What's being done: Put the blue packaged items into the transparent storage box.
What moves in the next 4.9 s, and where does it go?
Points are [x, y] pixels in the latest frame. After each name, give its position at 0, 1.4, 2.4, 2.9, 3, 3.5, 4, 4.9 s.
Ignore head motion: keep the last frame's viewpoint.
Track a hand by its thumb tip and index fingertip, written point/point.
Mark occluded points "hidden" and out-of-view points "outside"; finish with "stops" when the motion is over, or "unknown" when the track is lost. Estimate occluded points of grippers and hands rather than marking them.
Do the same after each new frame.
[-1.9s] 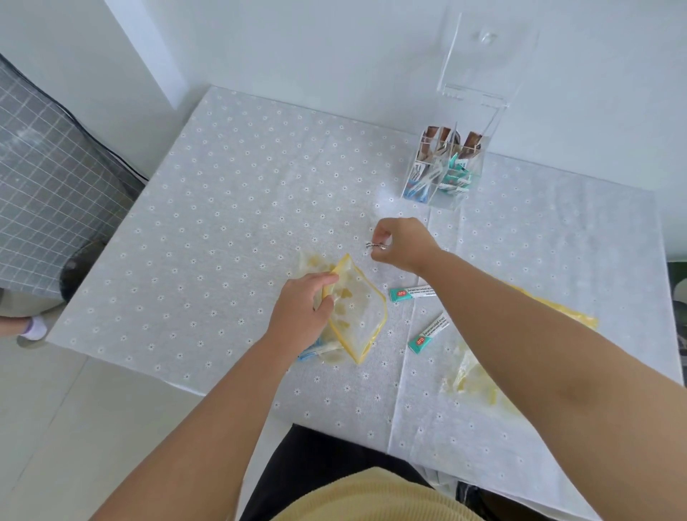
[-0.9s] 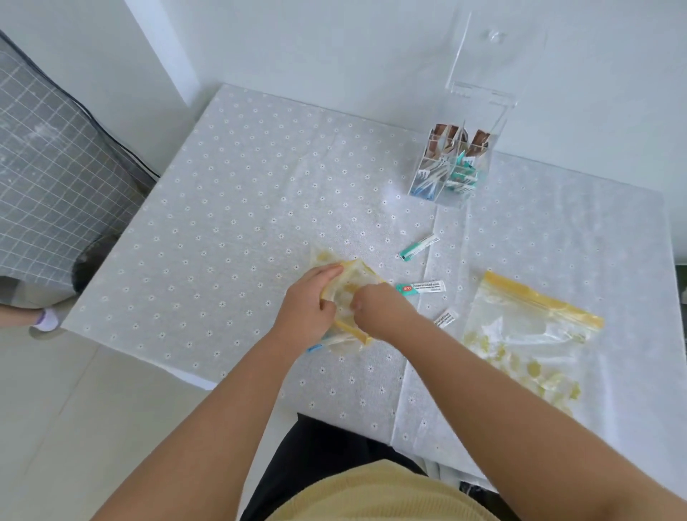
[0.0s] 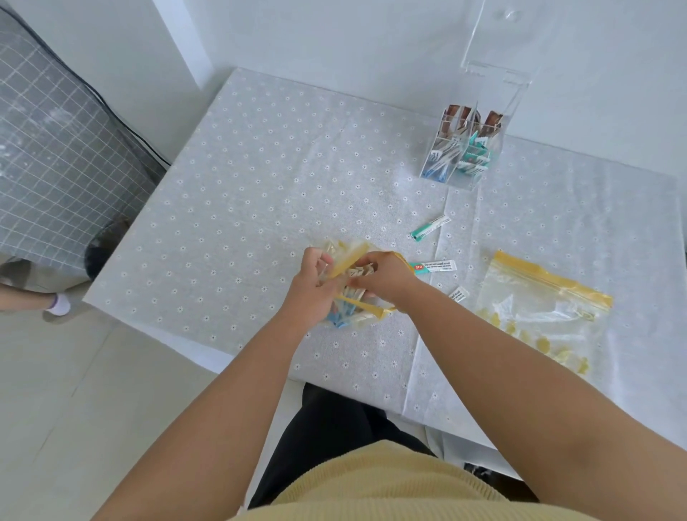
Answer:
clear zip bag with yellow seal: [350, 286] [375, 284] [357, 293] [358, 299] [359, 299] [362, 298] [368, 292] [367, 288]
blue and white sachet: [359, 273] [459, 122] hidden hidden hidden hidden hidden hidden
pair of blue and white sachets: hidden hidden [342, 326] [342, 326] [342, 326] [350, 313] [391, 254] [449, 137]
left hand: [341, 275]/[331, 264] [352, 255]/[356, 256] [334, 287]/[348, 251] [353, 291]/[352, 261] [355, 290]/[350, 260] [356, 290]/[350, 261] [351, 280]/[351, 265] [352, 272]/[355, 263]
right hand: [345, 284]/[350, 270] [463, 119]/[456, 112] [374, 315]/[367, 312] [376, 326]/[373, 323] [375, 323]/[375, 322] [362, 301]/[366, 295] [402, 233]/[400, 232] [456, 123]/[456, 126]

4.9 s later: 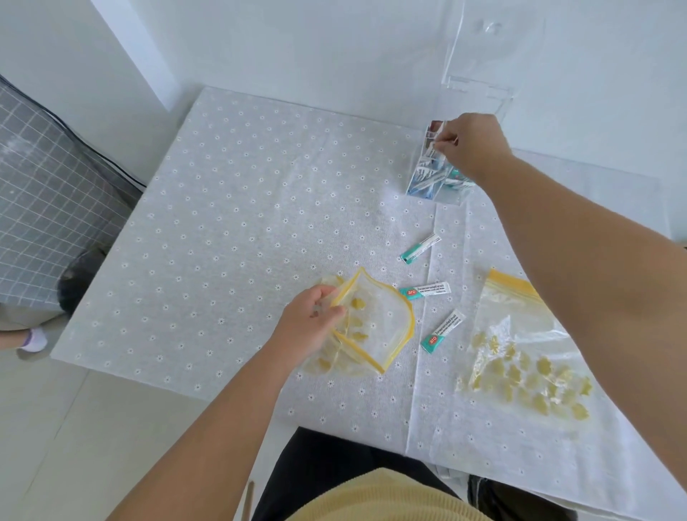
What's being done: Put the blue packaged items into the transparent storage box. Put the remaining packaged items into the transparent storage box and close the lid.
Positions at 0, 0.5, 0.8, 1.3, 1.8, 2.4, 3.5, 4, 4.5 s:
clear zip bag with yellow seal: [360, 324] [369, 313] [375, 312] [401, 311] [516, 329] [570, 369] [538, 373] stops
green and white sachet: [425, 291] [425, 291] [425, 291] [425, 291] [425, 291] [425, 291] [429, 290] [424, 294] [426, 254]
green and white sachet: [442, 331] [442, 331] [442, 331] [442, 331] [442, 331] [442, 331] [442, 331] [444, 339] [484, 279]
left hand: [343, 307]/[344, 296] [337, 278]/[340, 261] [328, 281]/[320, 271] [366, 277]/[350, 258] [449, 298]/[440, 261] [518, 400]/[505, 344] [426, 300]/[426, 285] [422, 307]/[421, 299] [424, 255]/[418, 250]
right hand: [441, 142]/[440, 144] [464, 125]/[475, 149] [387, 293]/[406, 317] [411, 286]/[408, 301] [586, 300]/[569, 310] [621, 316]/[609, 310] [488, 352]/[478, 328] [451, 331]/[449, 324] [477, 271]/[477, 275]

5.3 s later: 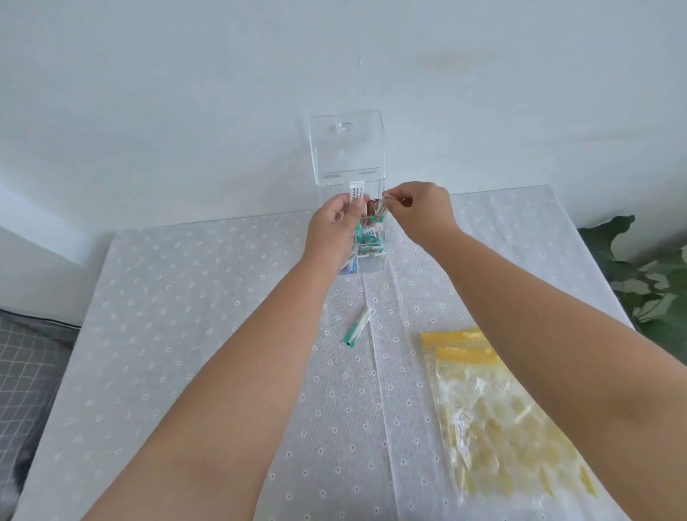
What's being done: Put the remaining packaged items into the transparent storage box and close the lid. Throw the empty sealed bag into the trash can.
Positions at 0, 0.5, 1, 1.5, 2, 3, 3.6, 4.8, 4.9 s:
green and white sachet: [359, 327] [359, 327] [354, 324] [392, 220] [370, 231] hidden hidden hidden hidden
clear storage box with hinged lid: [364, 234] [364, 234] [364, 234] [364, 234] [364, 234] [355, 230] [354, 227] [350, 202] [350, 202]
left hand: [362, 197]/[370, 200] [369, 231]/[366, 228] [365, 236]/[367, 242] [341, 240]/[335, 214] [337, 241]/[333, 218] [311, 148]/[326, 157] [298, 193]/[318, 219] [335, 216]/[330, 228] [367, 271]/[354, 268]
right hand: [389, 196]/[385, 195] [403, 246]/[390, 236] [367, 322]/[365, 312] [409, 218]/[405, 215] [385, 224]/[384, 240] [385, 132]/[386, 147] [393, 186]/[388, 219] [417, 196]/[402, 212] [450, 250]/[439, 253]

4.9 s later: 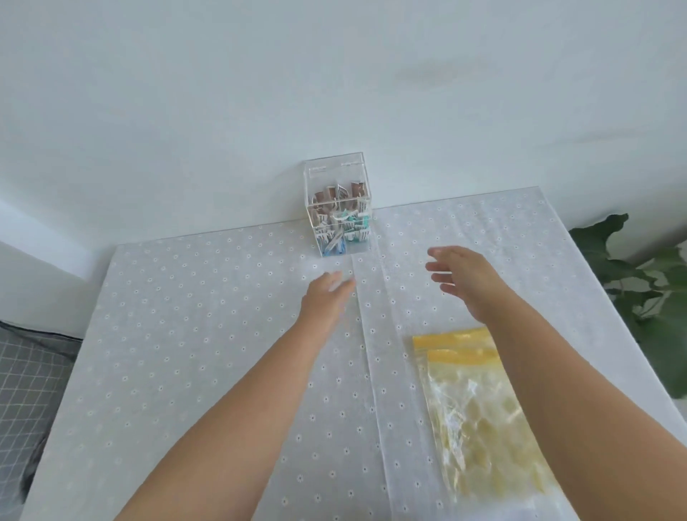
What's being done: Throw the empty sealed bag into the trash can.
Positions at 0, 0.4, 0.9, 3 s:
clear zip bag with yellow seal: [483, 428] [483, 428] [485, 424] outside
clear zip bag with yellow seal: [449, 343] [449, 343] [495, 428] outside
left hand: [355, 275]/[345, 272] [457, 405]/[427, 363] [452, 395]/[448, 392] outside
right hand: [434, 253]/[426, 255] [523, 399]/[559, 372] [540, 433]/[530, 418] outside

